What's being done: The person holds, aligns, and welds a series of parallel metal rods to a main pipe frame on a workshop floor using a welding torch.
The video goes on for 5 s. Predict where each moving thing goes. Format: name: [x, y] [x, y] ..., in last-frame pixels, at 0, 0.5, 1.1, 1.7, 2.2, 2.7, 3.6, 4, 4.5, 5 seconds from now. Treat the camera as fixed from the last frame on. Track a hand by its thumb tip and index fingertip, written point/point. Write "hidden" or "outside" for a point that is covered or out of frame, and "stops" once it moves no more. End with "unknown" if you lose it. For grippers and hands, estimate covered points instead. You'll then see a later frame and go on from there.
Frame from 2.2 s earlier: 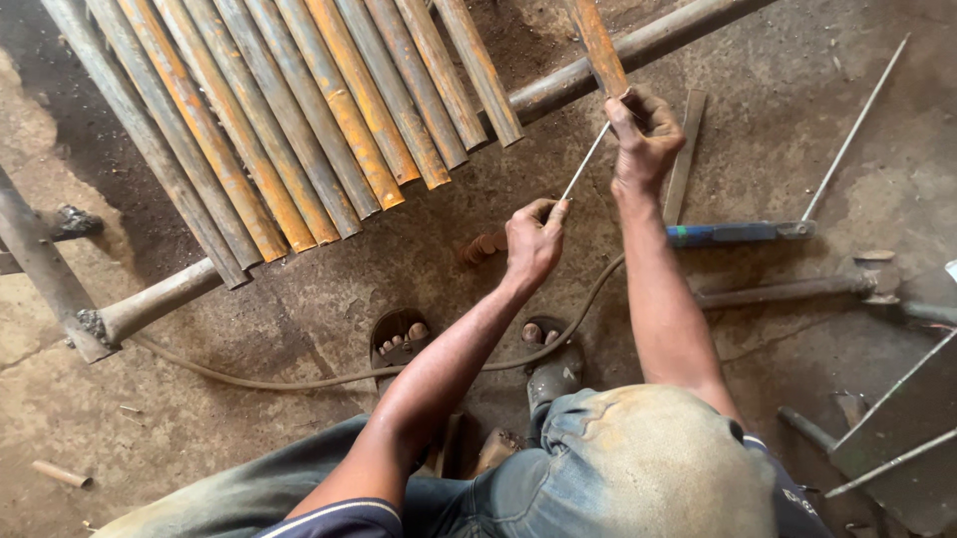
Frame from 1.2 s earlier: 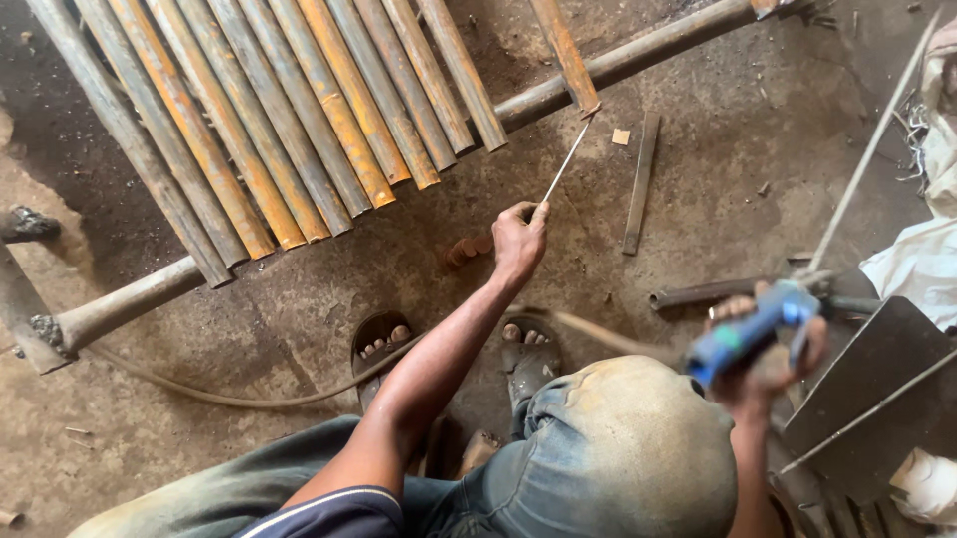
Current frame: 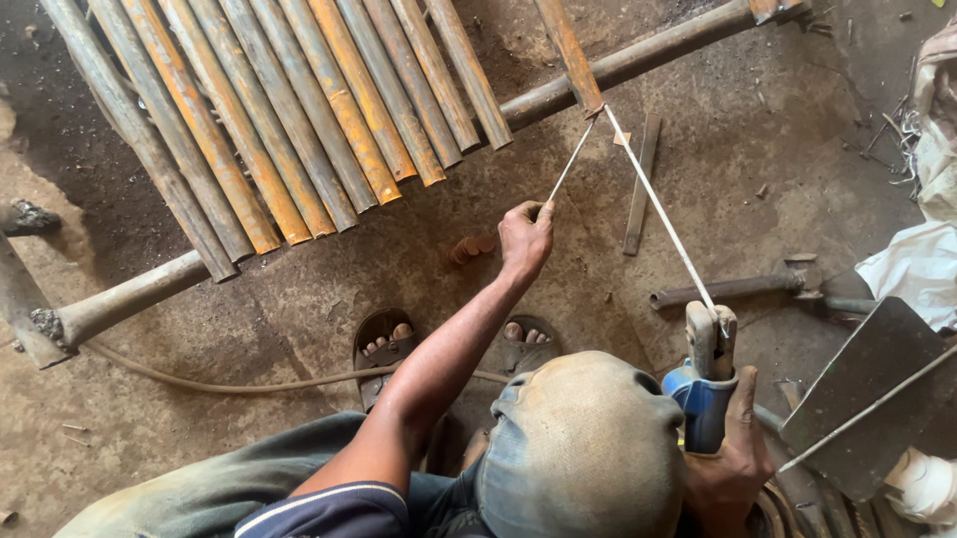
right hand: [664, 415]/[759, 371] [671, 410]/[756, 367] [666, 412]/[756, 364] [666, 404]/[761, 361] [681, 398]/[759, 352] [685, 395]/[755, 350] [677, 407]/[765, 363] [660, 411]/[762, 366] [676, 405]/[763, 368] [681, 403]/[769, 369]

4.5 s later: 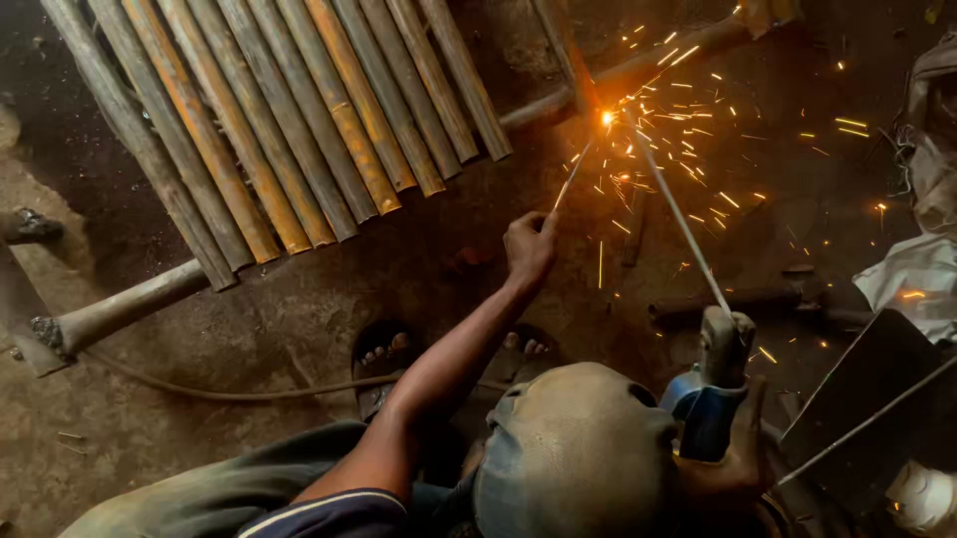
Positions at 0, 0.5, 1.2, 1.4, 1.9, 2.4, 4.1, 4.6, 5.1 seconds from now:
blue electrode holder with welding electrode: [712, 392] [711, 388] [748, 420] [736, 412] [743, 405] [735, 402] [682, 299] [686, 258] [686, 258]
thin metal welding rod: [570, 179] [570, 177] [507, 75] [518, 57] [508, 38] [508, 47] [513, 54] [458, 80] [394, 111]
rusty orange metal pipe: [567, 57] [567, 57] [579, 67] [594, 67] [593, 67] [594, 69] [598, 73] hidden hidden
rusty brown metal pipe: [465, 78] [465, 78] [465, 78] [465, 78] [465, 78] [465, 78] [465, 78] [465, 78] [498, 122]
left hand: [554, 210]/[549, 217] [555, 211]/[549, 216] [583, 48]/[569, 19] [594, 36]/[579, 16] [582, 29]/[570, 15] [579, 30]/[569, 14] [592, 41]/[579, 19] unknown
right hand: [674, 410]/[759, 373] [678, 408]/[765, 374] [702, 410]/[803, 398] [702, 411]/[798, 393] [705, 415]/[797, 391] [703, 421]/[789, 393] [726, 284]/[707, 275] [589, 256]/[604, 239] [494, 263]/[494, 247]

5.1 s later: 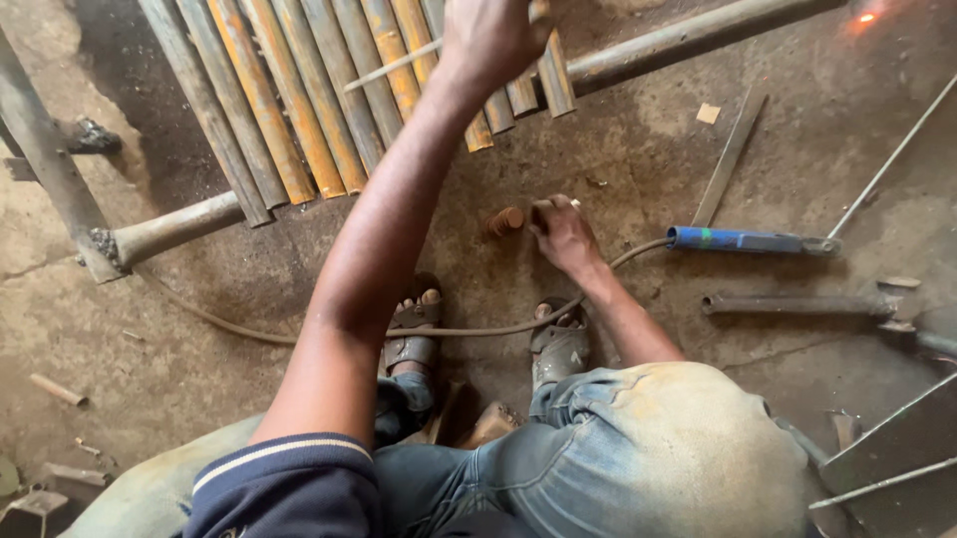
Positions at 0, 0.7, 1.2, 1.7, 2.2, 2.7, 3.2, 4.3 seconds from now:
blue electrode holder with welding electrode: [751, 241] [751, 241] [751, 241] [751, 241] [751, 241] [751, 241] [742, 244] [770, 399]
thin metal welding rod: [434, 46] [531, 45] [560, 32] [567, 38] [557, 187] [618, 143] [619, 144] [624, 123]
rusty brown metal pipe: [549, 63] [581, 32] [663, 11] [693, 2] outside outside outside outside
small round metal cap: hidden [604, 210] [673, 102] [676, 71] [674, 75] [681, 74] hidden hidden
left hand: [546, 33]/[533, 10] [589, 37]/[577, 19] [644, 13]/[637, 1] [648, 18]/[638, 3] [572, 173]/[569, 171] [591, 173]/[585, 180] [595, 184]/[586, 190] [601, 168]/[591, 174]
right hand: [534, 221]/[536, 205] [607, 195]/[609, 185] [651, 92]/[672, 82] [657, 66]/[678, 58] [659, 65]/[679, 60] [673, 77]/[713, 60] [764, 210]/[753, 225] [731, 412]/[823, 392]

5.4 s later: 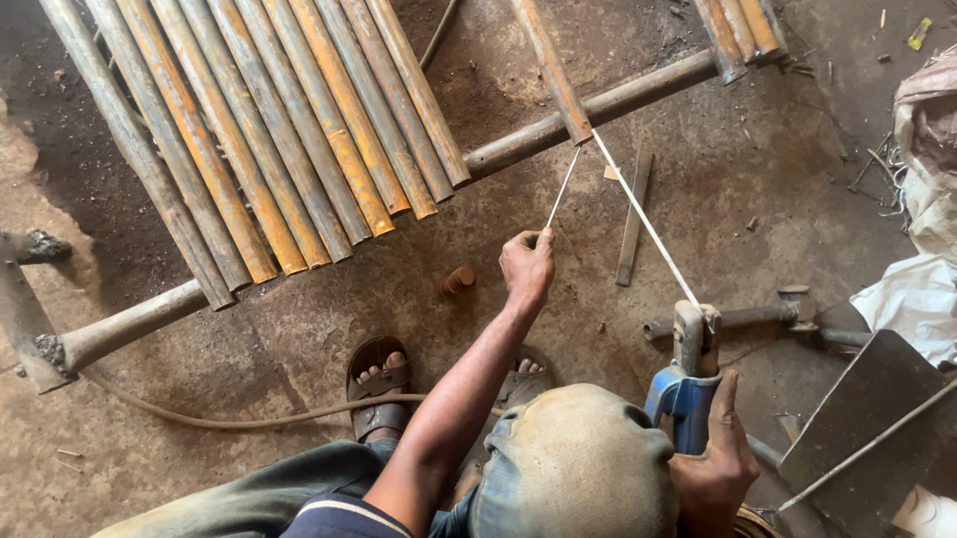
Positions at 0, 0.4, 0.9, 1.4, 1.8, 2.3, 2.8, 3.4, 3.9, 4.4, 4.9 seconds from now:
blue electrode holder with welding electrode: [688, 383] [691, 383] [693, 387] [691, 384] [703, 393] [732, 407] [730, 407] [720, 385] [717, 388] [719, 389] [733, 400]
thin metal welding rod: [562, 191] [562, 191] [555, 204] [561, 193] [559, 195] [548, 42] [538, 25] [505, 79] [485, 109] [491, 100] [502, 93]
rusty brown metal pipe: [552, 70] [552, 70] [552, 70] [552, 70] [552, 70] [552, 70] [569, 34] [597, 42] [601, 35] [605, 27] [610, 42]
left hand: [548, 229]/[544, 237] [547, 233]/[545, 243] [545, 236]/[544, 254] [548, 231]/[549, 247] [546, 232]/[543, 242] [538, 97]/[534, 91] [548, 54]/[531, 48] [573, 46]/[559, 34] [580, 43]/[563, 27] [585, 42]/[566, 13] [588, 51]/[565, 28]
right hand: [676, 413]/[738, 376] [686, 427]/[742, 380] [684, 423]/[735, 383] [683, 424]/[740, 378] [685, 425]/[744, 378] [701, 431]/[759, 377] [705, 437]/[758, 379] [710, 441]/[767, 378] [707, 442]/[762, 387] [707, 440]/[766, 386] [703, 428]/[767, 385]

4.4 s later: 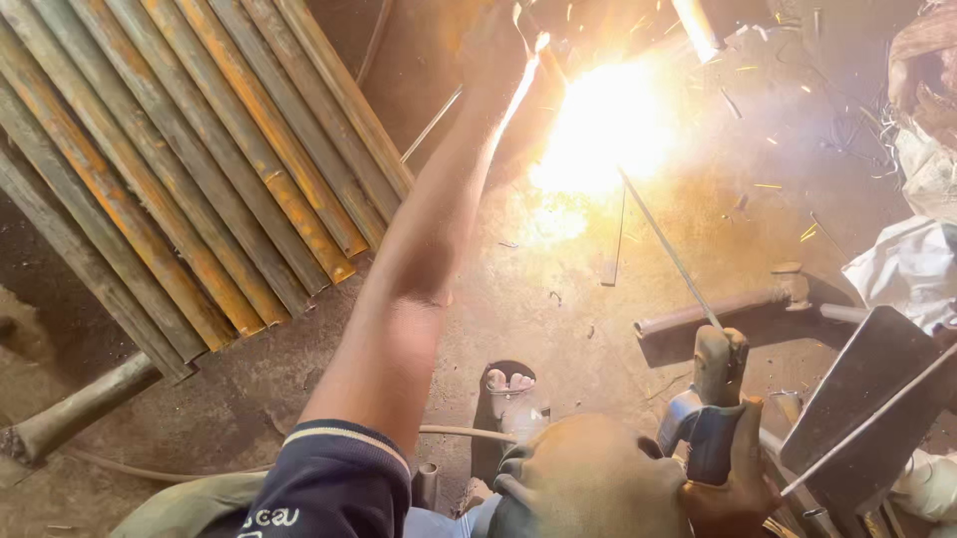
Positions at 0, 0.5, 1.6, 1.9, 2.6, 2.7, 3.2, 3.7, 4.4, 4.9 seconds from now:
blue electrode holder with welding electrode: [710, 407] [725, 419] [652, 273] stops
thin metal welding rod: [447, 105] [459, 93] [318, 148] [272, 165] [402, 133] [398, 143] [442, 129] [453, 139] [511, 201] [514, 189]
rusty grey-brown metal pipe: [353, 96] [353, 96] [353, 96] [396, 145] [431, 133] [452, 131] [513, 108] [527, 102] [524, 99] [498, 86]
small round metal cap: hidden hidden hidden hidden [503, 263] [516, 259] [561, 184] [543, 143] [545, 143] [537, 136]
right hand: [700, 461]/[758, 407] [696, 450]/[759, 405] [540, 282]/[552, 262] [447, 282]/[428, 262] [506, 261]/[498, 261] [514, 262]/[511, 248] [536, 178]/[549, 162] [532, 143]/[547, 133] [536, 138]/[550, 130] [601, 188]/[637, 171]

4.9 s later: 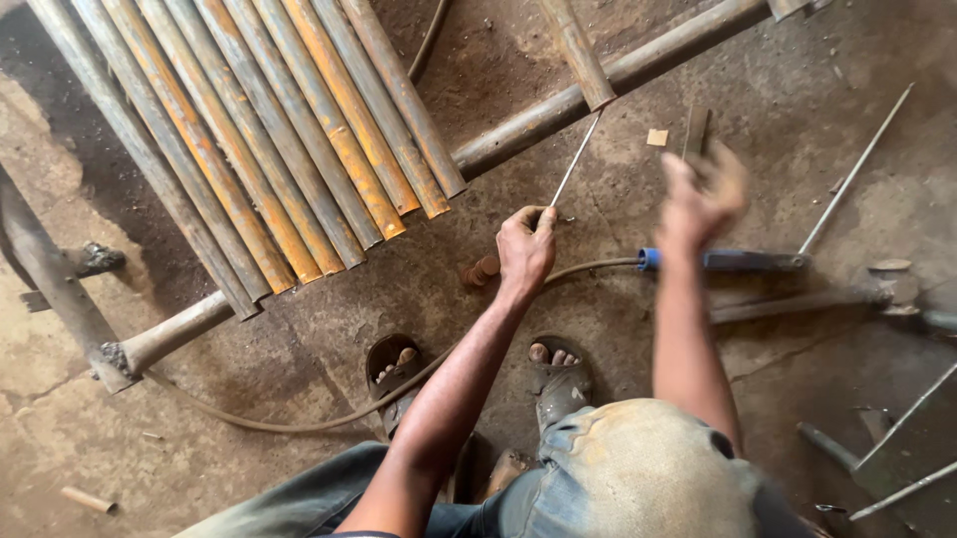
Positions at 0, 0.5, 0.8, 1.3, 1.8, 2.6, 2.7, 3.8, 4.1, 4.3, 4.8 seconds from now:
blue electrode holder with welding electrode: [725, 260] [718, 279] [793, 382] [711, 414] [698, 412] [703, 407] [701, 410] [725, 422] [781, 429] [791, 435] [764, 426]
thin metal welding rod: [574, 163] [576, 167] [573, 168] [572, 164] [574, 165] [577, 165] [577, 167] [575, 168] [590, 67] outside [526, 56]
rusty grey-brown metal pipe: [577, 52] [577, 52] [577, 52] [577, 52] [577, 52] [577, 52] [577, 52] [577, 52] [577, 52] [554, 32] [603, 32]
left hand: [551, 207]/[547, 210] [557, 212]/[555, 216] [558, 212]/[556, 216] [556, 210]/[554, 216] [557, 212]/[555, 217] [561, 214]/[560, 220] [561, 213]/[562, 221] [560, 214]/[560, 221] [574, 136]/[563, 147] [547, 43]/[545, 31] [599, 5]/outside
right hand: [673, 165]/[718, 147] [755, 248]/[744, 249] [841, 388]/[832, 360] [632, 432]/[774, 409] [620, 437]/[760, 404] [632, 434]/[765, 406] [634, 433]/[765, 406] [638, 426]/[799, 418] [679, 433]/[843, 418] [692, 437]/[851, 429] [669, 431]/[829, 420]

